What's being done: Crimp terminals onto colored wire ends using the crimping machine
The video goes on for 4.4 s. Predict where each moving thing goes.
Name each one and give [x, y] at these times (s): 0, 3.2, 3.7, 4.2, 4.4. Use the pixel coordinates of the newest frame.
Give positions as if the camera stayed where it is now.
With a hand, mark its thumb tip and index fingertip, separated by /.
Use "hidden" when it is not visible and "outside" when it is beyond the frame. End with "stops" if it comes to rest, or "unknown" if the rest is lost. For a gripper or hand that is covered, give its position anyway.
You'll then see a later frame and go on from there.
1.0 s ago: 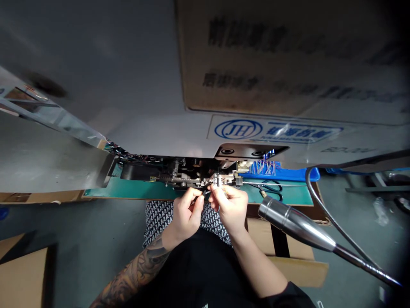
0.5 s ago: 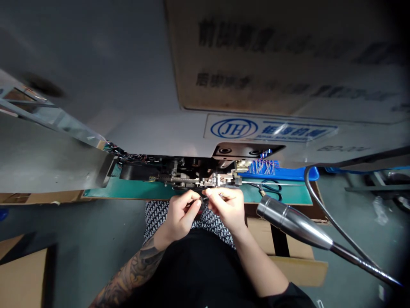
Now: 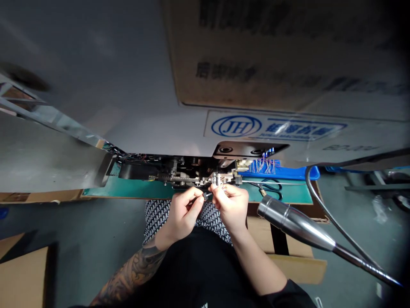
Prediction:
colored wire harness with black sleeve: hidden hidden hidden [137, 210] [193, 210]
right hand: [211, 182]/[212, 202] [295, 167]/[301, 172] unknown

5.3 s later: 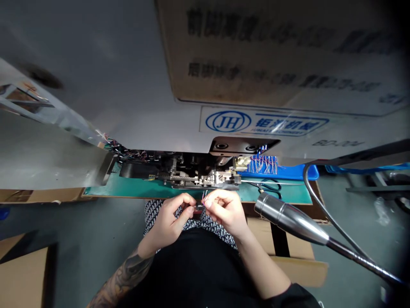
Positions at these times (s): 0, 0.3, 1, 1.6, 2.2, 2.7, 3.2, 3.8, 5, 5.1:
colored wire harness with black sleeve: [200, 205] [200, 205] [201, 202] [206, 193] [202, 194] [205, 197] [206, 192] [202, 194] [206, 192] [206, 192]
left hand: [192, 206]/[193, 211] [193, 205]/[194, 209] [194, 202]/[195, 206] [197, 195]/[200, 196] [195, 195]/[199, 196] [201, 197]/[201, 200] [199, 195]/[202, 197] [197, 195]/[200, 197] [202, 195]/[204, 198] [202, 195]/[203, 198]
right hand: [202, 200]/[204, 206] [203, 200]/[204, 204] [205, 196]/[201, 201] [211, 183]/[206, 191] [206, 183]/[204, 197] [208, 186]/[205, 196] [211, 181]/[208, 197] [205, 183]/[204, 197] [209, 180]/[210, 201] [209, 180]/[210, 201]

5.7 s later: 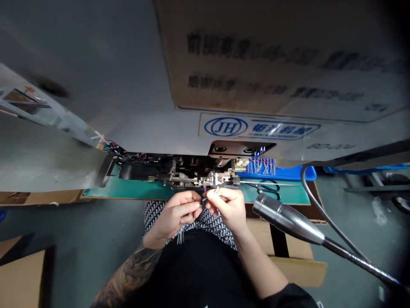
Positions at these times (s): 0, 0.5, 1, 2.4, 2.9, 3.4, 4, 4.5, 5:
left hand: [201, 203]/[200, 205] [201, 198]/[202, 199] [201, 196]/[203, 198] [203, 196]/[203, 201] [202, 197]/[203, 200] [204, 201]/[210, 192] [210, 210]/[211, 218] [207, 209]/[208, 213] [206, 209]/[204, 214]
right hand: [206, 191]/[204, 199] [209, 183]/[206, 193] [209, 181]/[208, 198] [210, 183]/[209, 191] [210, 187]/[209, 190] [207, 193]/[205, 197] [206, 204]/[207, 205] [211, 202]/[208, 207] [209, 205]/[208, 209]

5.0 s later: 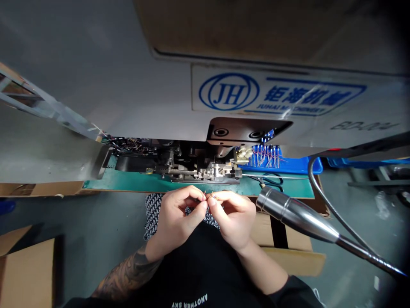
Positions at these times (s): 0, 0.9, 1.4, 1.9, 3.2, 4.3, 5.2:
colored wire harness with black sleeve: [206, 198] [208, 202] [206, 203] [205, 203] [200, 209] [200, 212] [200, 213]
small pliers with dark teal handles: [267, 180] [267, 180] [267, 180] [267, 180] [245, 230] [228, 219] [228, 218]
left hand: [206, 202]/[204, 207] [207, 204]/[207, 208] [206, 206]/[215, 198] [206, 206]/[215, 196] [203, 201]/[200, 209] [206, 206]/[204, 213] [206, 206]/[204, 214]
right hand: [209, 198]/[208, 202] [210, 196]/[212, 206] [209, 197]/[209, 207] [209, 197]/[207, 207] [239, 230]/[240, 226] [224, 225]/[221, 223] [224, 222]/[223, 218]

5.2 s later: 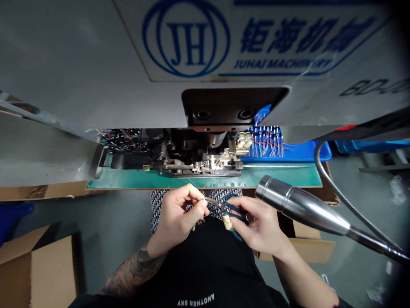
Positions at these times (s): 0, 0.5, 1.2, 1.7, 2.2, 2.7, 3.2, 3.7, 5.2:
colored wire harness with black sleeve: [200, 207] [198, 211] [197, 212] [199, 213] [200, 214] [201, 217] [201, 215] [206, 201] [209, 181]
small pliers with dark teal handles: [228, 211] [222, 211] [222, 211] [223, 209] [231, 208] [229, 211] [244, 206] [273, 173] [273, 171]
left hand: [205, 200]/[204, 208] [204, 200]/[203, 206] [203, 201]/[201, 208] [203, 203]/[201, 209] [205, 202]/[204, 207] [207, 204]/[207, 207] [208, 203]/[208, 207] [209, 205]/[212, 188] [200, 185]/[208, 180]
right hand: [226, 215]/[225, 211] [218, 217]/[219, 210] [223, 218]/[224, 212] [224, 219]/[223, 213] [232, 213]/[229, 209] [231, 219]/[229, 209] [242, 213]/[239, 203] [278, 177]/[274, 175] [209, 169]/[211, 184]

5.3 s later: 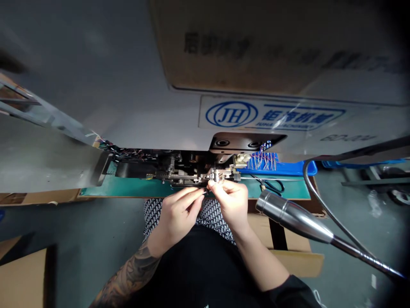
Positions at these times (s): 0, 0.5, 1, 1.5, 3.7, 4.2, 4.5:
colored wire harness with black sleeve: [206, 191] [205, 190] [205, 200] [202, 213] [279, 161] stops
left hand: [200, 195]/[207, 190] [199, 194]/[205, 189] [201, 204]/[205, 207] [205, 212]/[206, 214] unknown
right hand: [209, 180]/[211, 196] [208, 179]/[209, 195] [208, 190]/[214, 208] [206, 222]/[207, 216] unknown

